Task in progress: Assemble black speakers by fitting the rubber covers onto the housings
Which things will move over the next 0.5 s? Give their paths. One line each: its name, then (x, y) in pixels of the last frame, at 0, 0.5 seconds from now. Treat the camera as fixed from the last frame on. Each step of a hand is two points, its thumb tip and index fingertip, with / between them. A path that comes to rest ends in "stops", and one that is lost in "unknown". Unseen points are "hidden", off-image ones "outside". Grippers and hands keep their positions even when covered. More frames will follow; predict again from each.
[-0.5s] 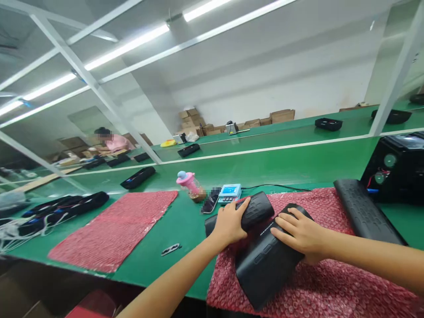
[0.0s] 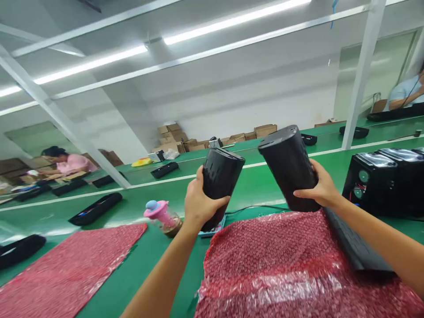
black speaker with patterned cover: (221, 187) (238, 178)
left hand: (227, 193)/(201, 166) (244, 177)/(232, 167)
right hand: (291, 191)/(301, 162) (289, 173)/(298, 155)

